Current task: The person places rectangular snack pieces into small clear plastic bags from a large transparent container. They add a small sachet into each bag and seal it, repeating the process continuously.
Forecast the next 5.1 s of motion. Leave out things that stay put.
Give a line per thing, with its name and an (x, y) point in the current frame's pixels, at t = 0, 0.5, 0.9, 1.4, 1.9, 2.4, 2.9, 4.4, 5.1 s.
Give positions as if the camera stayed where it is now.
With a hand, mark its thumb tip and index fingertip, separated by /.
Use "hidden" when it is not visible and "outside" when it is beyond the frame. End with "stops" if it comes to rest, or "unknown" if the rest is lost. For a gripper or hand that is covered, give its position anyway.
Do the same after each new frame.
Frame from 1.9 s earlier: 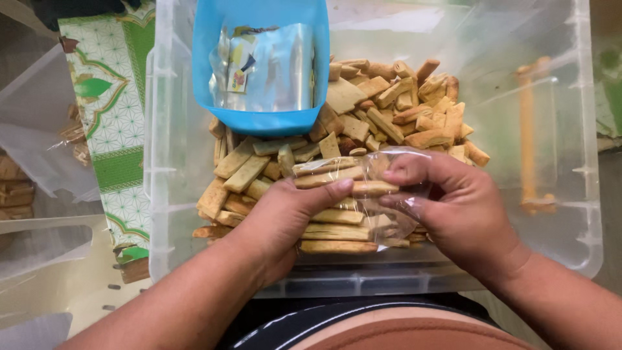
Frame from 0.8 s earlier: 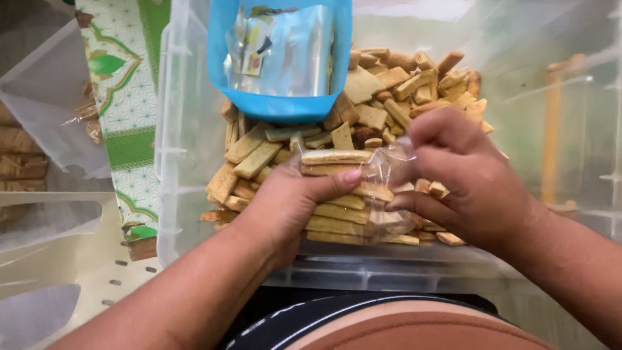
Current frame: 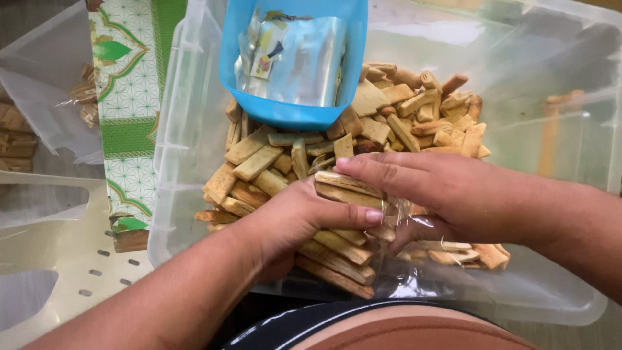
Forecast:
clear plastic bag filled with snack sticks: (358, 233) (358, 217) (354, 204) (364, 233) (357, 229) (356, 223) (364, 226) (379, 232) (435, 187)
small yellow and white sachet: hidden hidden hidden hidden hidden hidden hidden (337, 18) (600, 132)
left hand: (377, 217)/(384, 200) (366, 197)/(368, 182) (350, 176)/(349, 163) (372, 197)/(382, 202) (355, 195)/(367, 199) (355, 188)/(357, 185) (363, 194)/(373, 185) (381, 200)/(386, 199) (414, 154)/(381, 124)
right hand: (390, 243)/(341, 165) (380, 195)/(346, 164) (383, 173)/(384, 163) (393, 207)/(374, 179) (385, 207)/(397, 201) (376, 76)/(352, 63) (286, 57)/(274, 34) (341, 18)/(337, 6) outside

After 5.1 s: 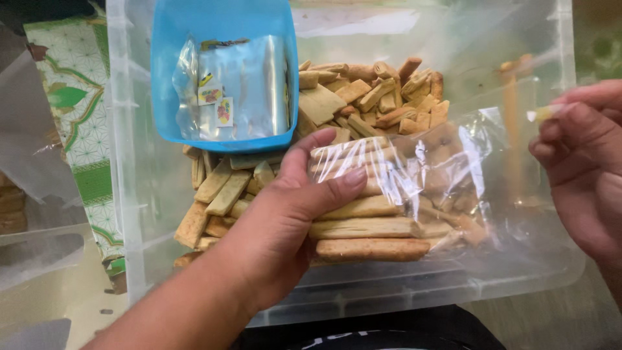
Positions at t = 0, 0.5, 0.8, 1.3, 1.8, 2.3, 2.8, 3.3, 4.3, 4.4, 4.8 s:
clear plastic bag filled with snack sticks: (389, 199) (403, 211) (380, 203) (376, 210) (371, 213) (411, 185) (371, 197) (371, 203) (358, 219) (364, 221) (367, 231)
small yellow and white sachet: (544, 114) (551, 113) (555, 113) (470, 189) (459, 194) (514, 165) (571, 135) (450, 234) (422, 204) (420, 193) (389, 226)
left hand: (356, 175)/(331, 139) (377, 192)/(360, 152) (351, 182)/(354, 163) (348, 190)/(350, 180) (350, 192)/(350, 181) (377, 214)/(353, 140) (324, 166)/(329, 168) (333, 164)/(340, 167) (330, 191)/(340, 180) (336, 196)/(343, 181) (353, 203)/(359, 182)
right hand: (567, 115)/(569, 117) (495, 178)/(496, 179) (569, 119)/(561, 132) (487, 199)/(471, 183) (493, 205)/(489, 195) (506, 165)/(492, 162) (573, 133)/(561, 140) (472, 207)/(453, 211) (457, 204)/(451, 188) (452, 207)/(448, 194) (401, 241)/(413, 242)

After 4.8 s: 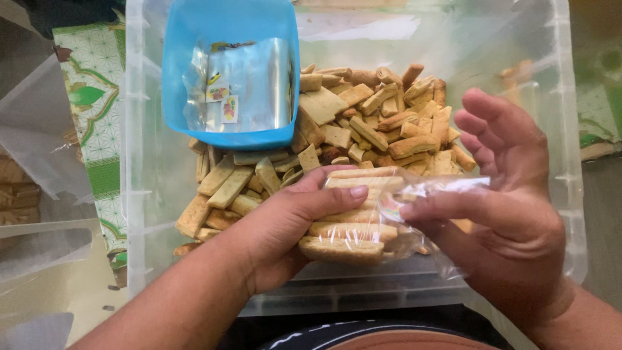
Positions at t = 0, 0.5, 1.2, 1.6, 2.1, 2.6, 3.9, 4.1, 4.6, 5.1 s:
clear plastic bag filled with snack sticks: (371, 214) (379, 212) (372, 219) (379, 216) (369, 207) (380, 220) (370, 222) (371, 217) (372, 224) (387, 246)
left hand: (359, 188)/(366, 172) (366, 190)/(371, 163) (373, 193)/(371, 175) (370, 187)/(368, 178) (353, 178)/(350, 173) (376, 193)/(372, 177) (372, 195)/(371, 180) (374, 199)/(369, 177) (373, 205)/(368, 179) (398, 203)/(401, 196)
right hand: (403, 222)/(414, 221) (427, 181)/(436, 184) (401, 218)/(398, 199) (452, 174)/(458, 170) (471, 176)/(466, 152) (432, 198)/(431, 189) (391, 212)/(384, 195) (391, 204)/(390, 187) (396, 212)/(399, 195) (446, 227)/(431, 213)

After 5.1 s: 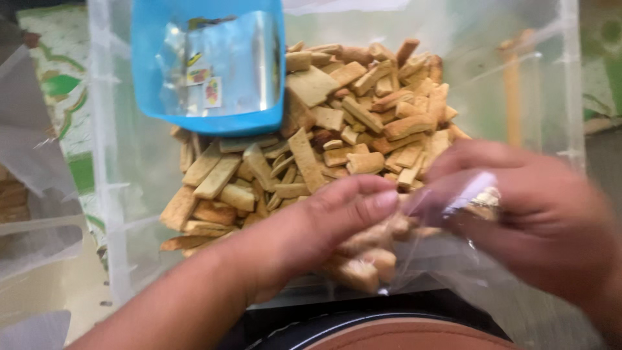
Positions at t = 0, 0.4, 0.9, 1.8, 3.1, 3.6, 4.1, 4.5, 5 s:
clear plastic bag filled with snack sticks: (377, 243) outside hidden hidden hidden hidden hidden hidden hidden
small clear plastic bag: hidden hidden hidden (213, 64) (360, 154) (356, 190) (339, 210) (333, 207) (337, 223)
left hand: (388, 199)/(391, 190) (362, 211)/(364, 201) (313, 233)/(325, 220) (248, 132)/(243, 113) (321, 125)/(323, 139) (319, 207)/(318, 188) (358, 186)/(339, 157) (326, 180)/(331, 161) (325, 208)/(342, 182)
right hand: (438, 222)/(422, 208) (557, 138)/(548, 120) (538, 126)/(535, 107) (354, 226)/(331, 186) (387, 161)/(380, 125) (402, 147)/(400, 152) (351, 203)/(344, 174) (354, 224)/(349, 192) (353, 221)/(345, 181)

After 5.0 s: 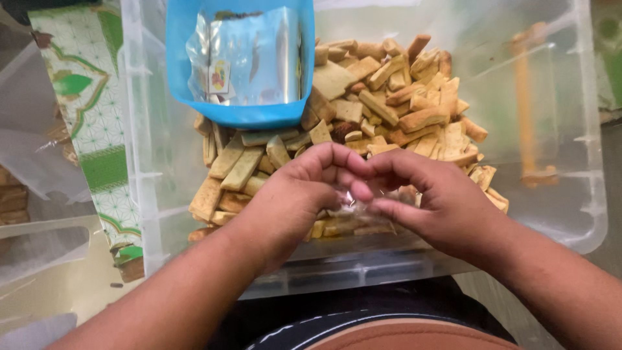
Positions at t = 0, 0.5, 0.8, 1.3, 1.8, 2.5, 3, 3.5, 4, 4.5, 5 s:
small clear plastic bag: (358, 212) (367, 210) (363, 224) (388, 226) (360, 226) (389, 212) (366, 112) (363, 166) (364, 188) stops
handful of rectangular snack pieces: hidden hidden hidden hidden hidden hidden hidden (425, 113) (418, 113) (403, 127) (418, 91)
left hand: (345, 197)/(362, 170) (362, 196)/(351, 189) (356, 181)/(345, 185) (364, 166)/(363, 180) (359, 174)/(359, 183) (349, 160)/(366, 169) (385, 190)/(396, 202) (353, 122)/(375, 135) (327, 163)/(352, 161) stops
right hand: (373, 209)/(365, 170) (372, 201)/(379, 189) (374, 210)/(373, 196) (415, 138)/(397, 160) (382, 192)/(385, 172) (420, 123)/(412, 177) (451, 117)/(371, 94) (378, 230)/(332, 167) (437, 112)/(430, 95) (405, 144)/(408, 121) (426, 110)/(431, 74)

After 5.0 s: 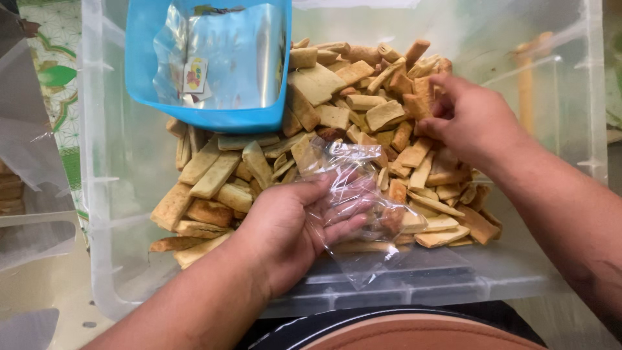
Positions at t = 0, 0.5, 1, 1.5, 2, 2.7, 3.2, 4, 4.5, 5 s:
small clear plastic bag: (355, 206) (360, 208) (365, 208) (365, 210) (362, 205) (361, 155) (359, 152) (350, 134) (362, 136) (364, 131)
handful of rectangular snack pieces: (420, 102) (432, 96) (421, 94) (407, 102) (426, 102) (422, 183) (402, 191) (376, 178) (389, 191) (390, 174)
left hand: (323, 177)/(350, 175) (328, 180)/(353, 178) (330, 183)/(355, 181) (333, 183)/(361, 180) (333, 173)/(363, 173) (336, 144)/(364, 153) (369, 159)/(377, 152) (379, 145)/(366, 130) (378, 142)/(382, 137) (378, 133)/(389, 130)
right hand: (428, 122)/(434, 85) (438, 96)/(440, 89) (424, 103)/(429, 72) (417, 115)/(404, 90) (419, 130)/(436, 102) (419, 213)/(407, 153) (391, 218)/(386, 150) (391, 213)/(389, 153) (421, 195)/(409, 166) (396, 222)/(393, 145)

